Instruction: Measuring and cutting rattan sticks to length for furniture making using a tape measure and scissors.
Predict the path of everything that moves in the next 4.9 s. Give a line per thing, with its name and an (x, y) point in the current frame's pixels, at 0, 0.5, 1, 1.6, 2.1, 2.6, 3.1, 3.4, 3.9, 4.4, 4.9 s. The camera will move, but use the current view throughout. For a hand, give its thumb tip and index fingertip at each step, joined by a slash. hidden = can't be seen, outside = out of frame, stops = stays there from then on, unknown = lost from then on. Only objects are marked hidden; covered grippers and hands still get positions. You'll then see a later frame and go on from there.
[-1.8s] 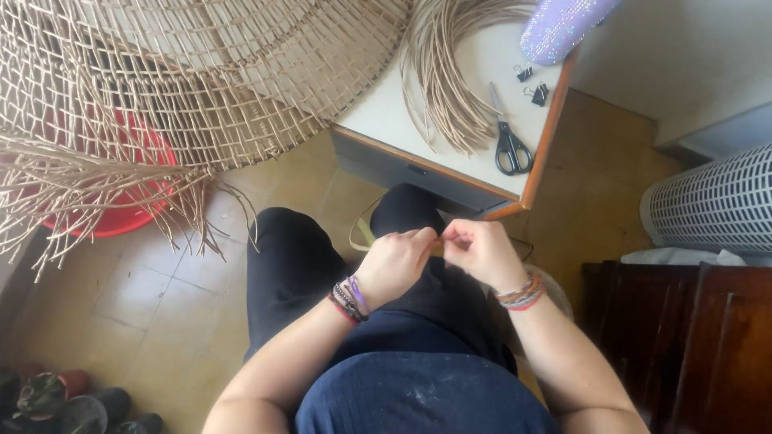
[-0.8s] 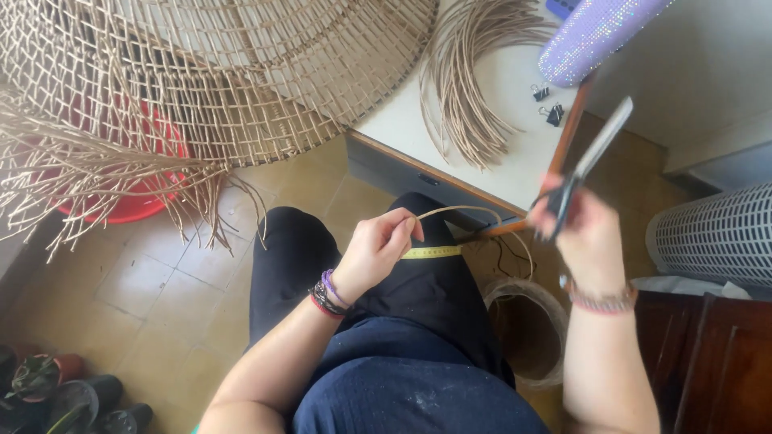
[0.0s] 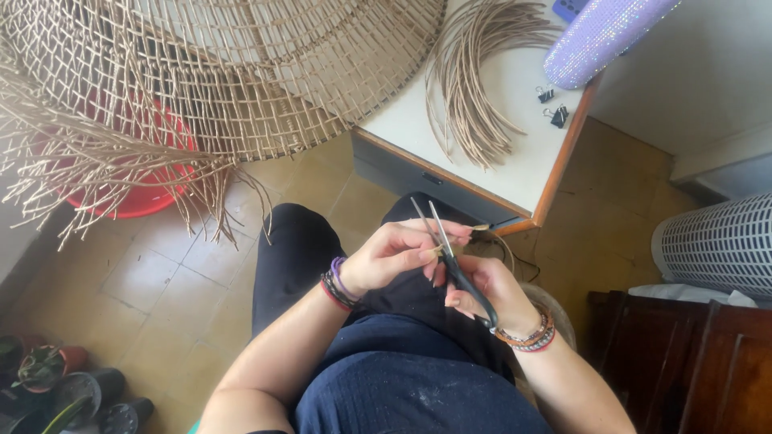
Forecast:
black-handled scissors: (451, 262) (536, 186) (522, 173) (522, 173) (522, 173) (522, 173) (521, 168) (521, 172) (475, 259) (445, 261) (528, 182)
small bunch of rattan sticks: (437, 250) (442, 241) (426, 208) (413, 227) (370, 206) (408, 250) (441, 229) (422, 223) (402, 219) (421, 261) (435, 236)
left hand: (433, 253)/(429, 280) (439, 245)/(441, 265) (420, 217)/(434, 228) (421, 216)/(421, 212) (241, 150)/(251, 140) (464, 267)/(452, 264) (437, 233)/(437, 250) (420, 228)/(424, 243) (405, 218)/(413, 237) (415, 274)/(417, 290) (429, 251)/(437, 261)
right hand: (441, 297)/(436, 281) (527, 208)/(540, 199) (454, 224)/(440, 241) (416, 238)/(408, 262) (492, 264)/(486, 275) (465, 261)/(465, 270) (510, 190)/(529, 190) (525, 197)/(542, 189) (474, 303)/(464, 273) (439, 300)/(435, 284) (523, 209)/(539, 197)

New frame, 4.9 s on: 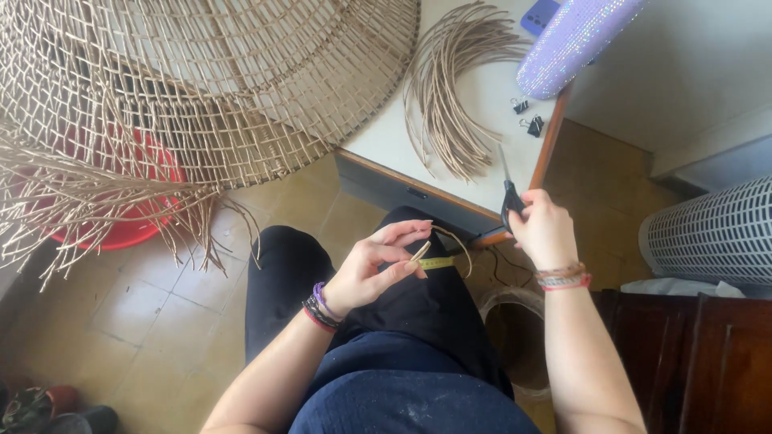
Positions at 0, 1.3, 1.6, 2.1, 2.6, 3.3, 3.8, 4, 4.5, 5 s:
black-handled scissors: (509, 190) (497, 179) (497, 179) (497, 179) (499, 167) (477, 272) (451, 278) (463, 256) (503, 171) (500, 177)
small bunch of rattan sticks: (420, 252) (378, 216) (334, 209) (360, 258) (426, 238) (410, 235) (422, 284) (427, 261) (428, 247) (401, 222)
left hand: (415, 267)/(424, 276) (346, 181)/(365, 181) (238, 164)/(254, 155) (458, 276)/(447, 251) (426, 241)/(423, 261) (404, 238)/(409, 262) (414, 290)/(408, 311) (421, 271)/(421, 290) (420, 259)/(428, 277) (400, 220)/(416, 218)
right hand: (507, 217)/(521, 204) (409, 249)/(400, 254) (449, 269)/(439, 271) (455, 271)/(451, 276) (496, 192)/(513, 185) (479, 313)/(471, 287) (448, 314)/(439, 294) (458, 289)/(453, 283) (504, 193)/(515, 181) (416, 236)/(403, 245)

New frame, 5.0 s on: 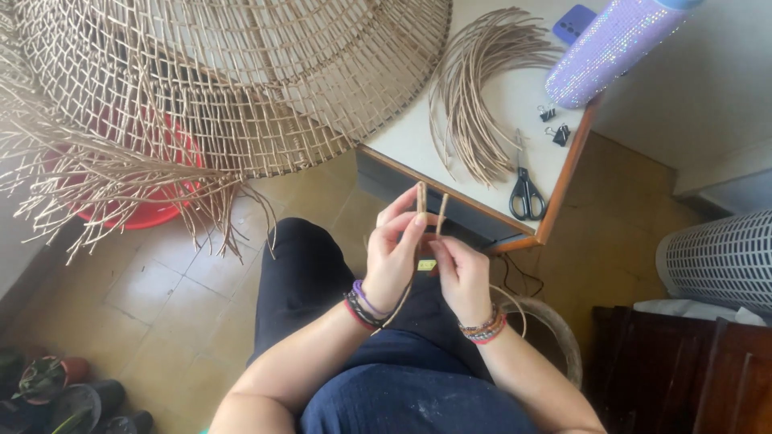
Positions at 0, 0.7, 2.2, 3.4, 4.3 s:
black-handled scissors: (523, 184) (523, 184) (543, 178) (470, 268) (521, 192)
small bunch of rattan sticks: (421, 223) (396, 206) (423, 223) (443, 279) (407, 256)
left hand: (421, 221)/(437, 220) (342, 157)/(360, 163) (417, 228)/(420, 241) (438, 282)/(437, 303) (425, 237)/(433, 257)
right hand: (434, 238)/(420, 246) (443, 258)/(438, 264) (538, 207)/(558, 194) (480, 292)/(440, 290) (479, 236)/(457, 266)

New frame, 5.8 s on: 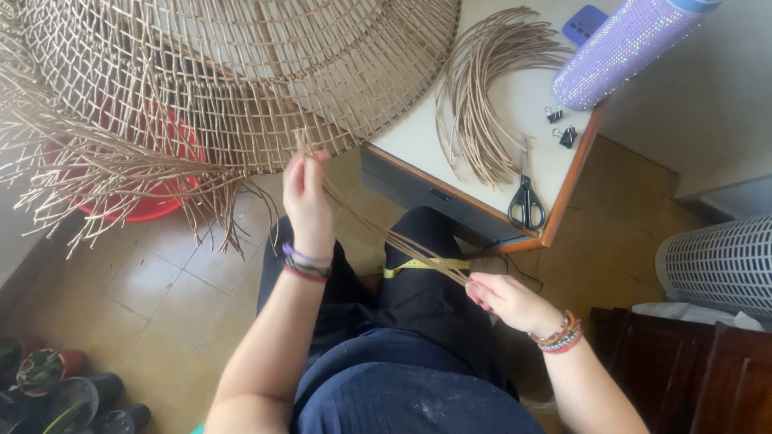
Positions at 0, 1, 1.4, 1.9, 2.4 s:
black-handled scissors: (525, 193) (535, 192) (503, 275) (478, 254) (478, 251)
small bunch of rattan sticks: (380, 230) (433, 227) (423, 220) (441, 245) (446, 252)
left hand: (315, 159)/(324, 155) (429, 234)/(427, 247) (417, 224)/(421, 239) (435, 247)/(434, 266) (446, 261)/(445, 279)
right hand: (476, 283)/(469, 299) (527, 221)/(552, 220) (499, 314)/(496, 288) (467, 289)/(465, 265) (470, 279)/(464, 279)

